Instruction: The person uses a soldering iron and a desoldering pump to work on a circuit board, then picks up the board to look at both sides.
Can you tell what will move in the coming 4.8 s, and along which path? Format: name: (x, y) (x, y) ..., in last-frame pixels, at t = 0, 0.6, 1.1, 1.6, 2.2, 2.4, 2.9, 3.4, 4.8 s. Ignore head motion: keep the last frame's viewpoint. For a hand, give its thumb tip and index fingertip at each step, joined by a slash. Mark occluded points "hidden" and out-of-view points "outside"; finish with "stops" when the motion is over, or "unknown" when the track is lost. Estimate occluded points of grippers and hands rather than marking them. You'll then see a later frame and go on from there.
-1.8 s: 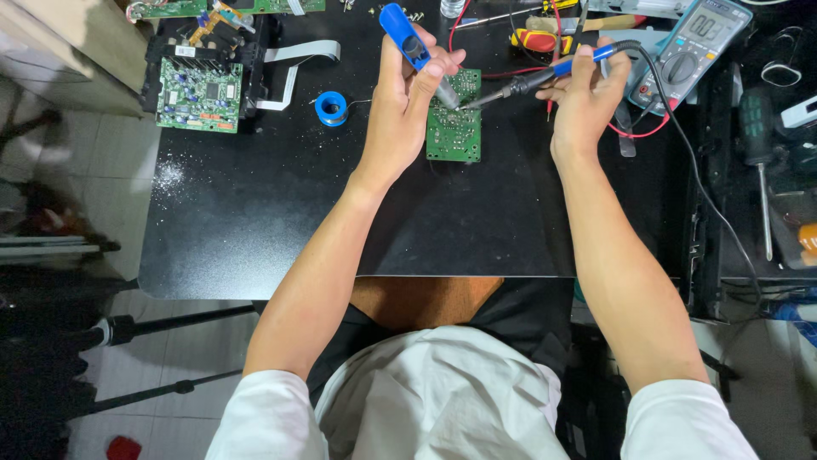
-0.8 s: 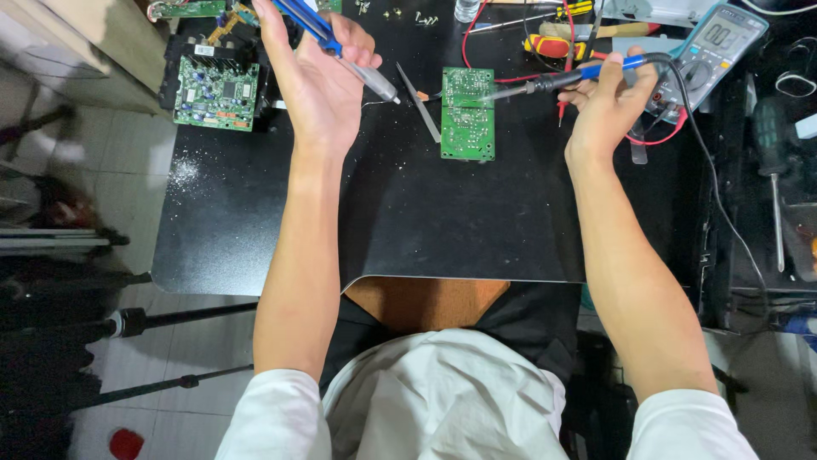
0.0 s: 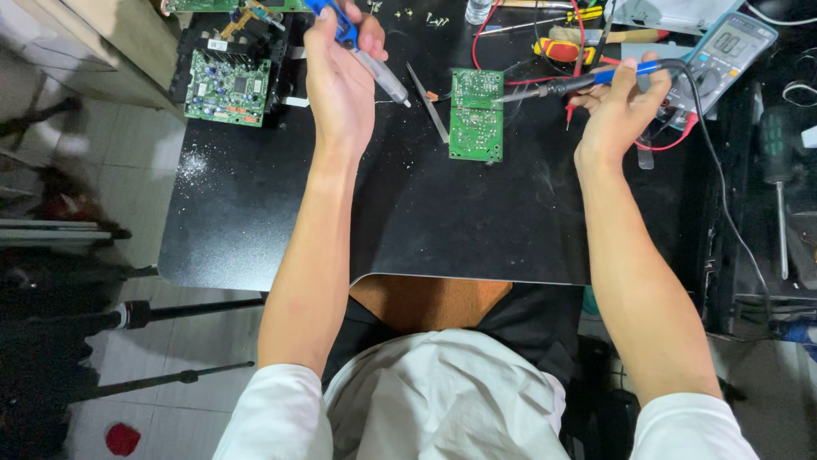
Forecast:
blue and silver desoldering pump: (356, 46) (417, 39) (427, 46) (453, 54) (464, 55) (463, 53) (472, 57) (371, 40) (347, 48)
left hand: (325, 17)/(355, 34) (414, 35)/(415, 10) (431, 44)/(431, 23) (464, 58)/(461, 37) (480, 62)/(474, 40) (480, 61)/(475, 41) (490, 64)/(483, 48) (336, 5)/outside (328, 17)/(348, 38)

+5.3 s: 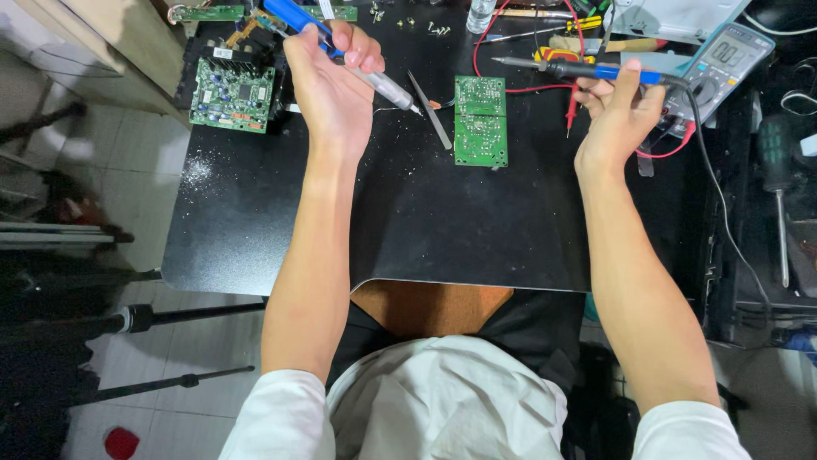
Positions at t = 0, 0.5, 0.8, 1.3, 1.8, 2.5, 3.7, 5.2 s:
blue and silver desoldering pump: (342, 52) (343, 54) (344, 55) (346, 52) (374, 63) (368, 56) (378, 60) hidden
blue-handled soldering iron: (587, 70) (581, 60) (568, 61) (547, 62) (495, 81) (480, 81) (576, 59) (568, 84)
left hand: (312, 27)/(337, 49) (322, 29)/(338, 46) (322, 30)/(336, 47) (324, 29)/(338, 45) (329, 35)/(357, 56) (325, 28)/(354, 50) (340, 30)/(362, 3) unknown
right hand: (637, 63)/(627, 71) (630, 60)/(613, 57) (595, 71)/(593, 58) (553, 85)/(554, 71) (466, 135)/(493, 106) (459, 138)/(475, 113) (622, 59)/(599, 50) (606, 71)/(622, 51)

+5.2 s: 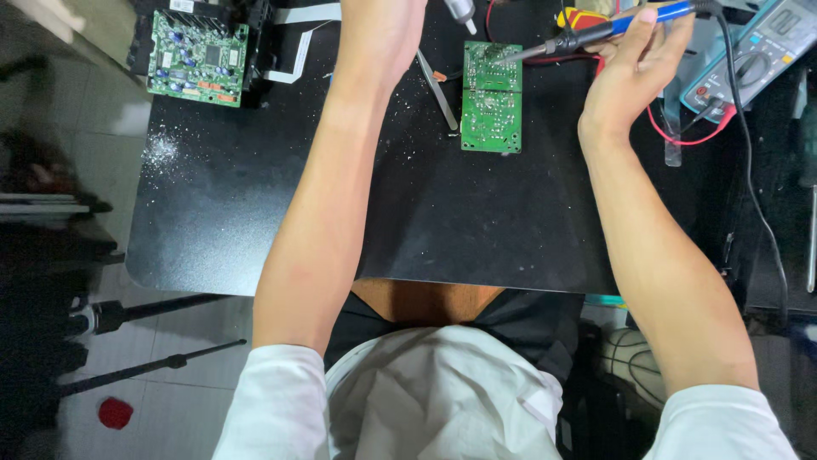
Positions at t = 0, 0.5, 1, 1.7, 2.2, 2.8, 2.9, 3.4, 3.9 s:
blue-handled soldering iron: (600, 32) (596, 34) (588, 32) stops
right hand: (650, 17)/outside (654, 13)/outside (647, 13)/(645, 14) (643, 12)/(641, 8) (643, 12)/(642, 10) (640, 12)/(638, 8) (640, 12)/(638, 8) (641, 11)/(639, 8) (641, 11)/(642, 3)

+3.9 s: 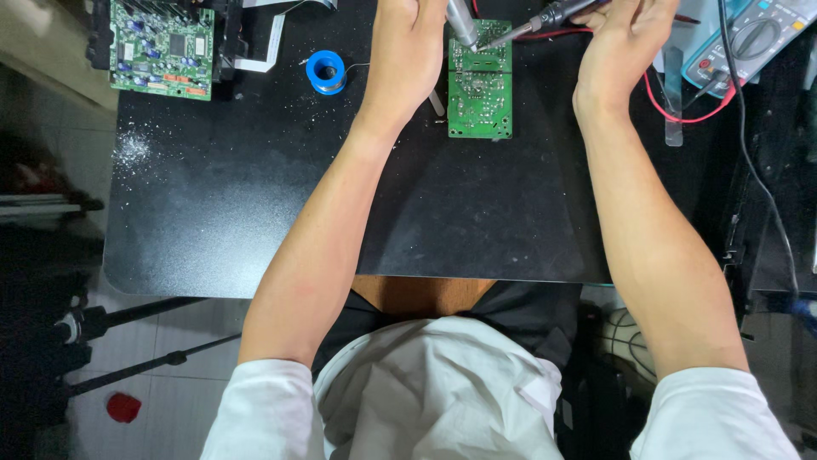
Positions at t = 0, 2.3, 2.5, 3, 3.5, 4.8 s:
blue and silver desoldering pump: (457, 11) hidden outside outside outside outside
blue-handled soldering iron: (576, 8) (602, 9) (594, 6) stops

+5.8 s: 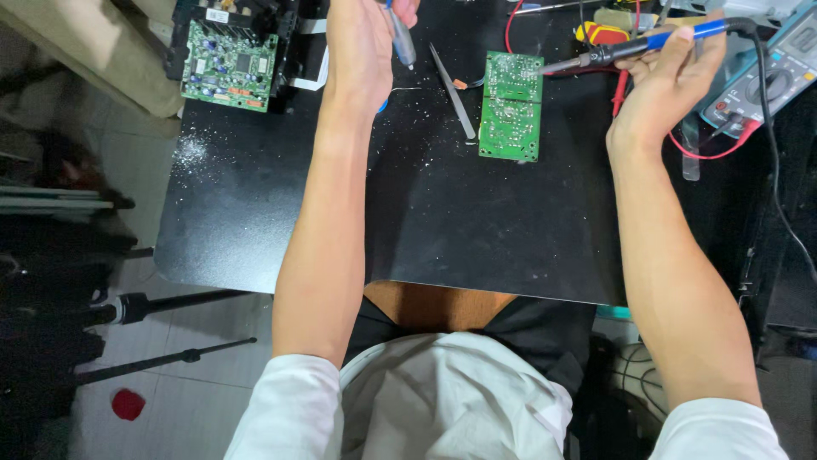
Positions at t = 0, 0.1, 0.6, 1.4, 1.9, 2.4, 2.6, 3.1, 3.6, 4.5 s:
blue and silver desoldering pump: (393, 20) (392, 25) (425, 17) (492, 34) (505, 37) (507, 37) (508, 40) (460, 25) (427, 26) (499, 39)
blue-handled soldering iron: (636, 46) (634, 47) (626, 50) (614, 55) (615, 54) (615, 54) (615, 56) (631, 53) (632, 54) (620, 56)
left hand: outside/(387, 0) outside/(389, 12) outside/(427, 4) (480, 11)/outside (502, 20)/(513, 18) (507, 23)/(519, 8) (513, 25)/(522, 14) outside outside/(423, 11) (484, 12)/(492, 21)
right hand: (685, 31)/(708, 9) (685, 31)/(707, 10) (677, 37)/(696, 13) (665, 38)/(681, 17) (665, 39)/(681, 16) (665, 37)/(679, 17) (667, 39)/(682, 17) (680, 40)/(686, 24) (679, 44)/(694, 21) (671, 40)/(691, 17)

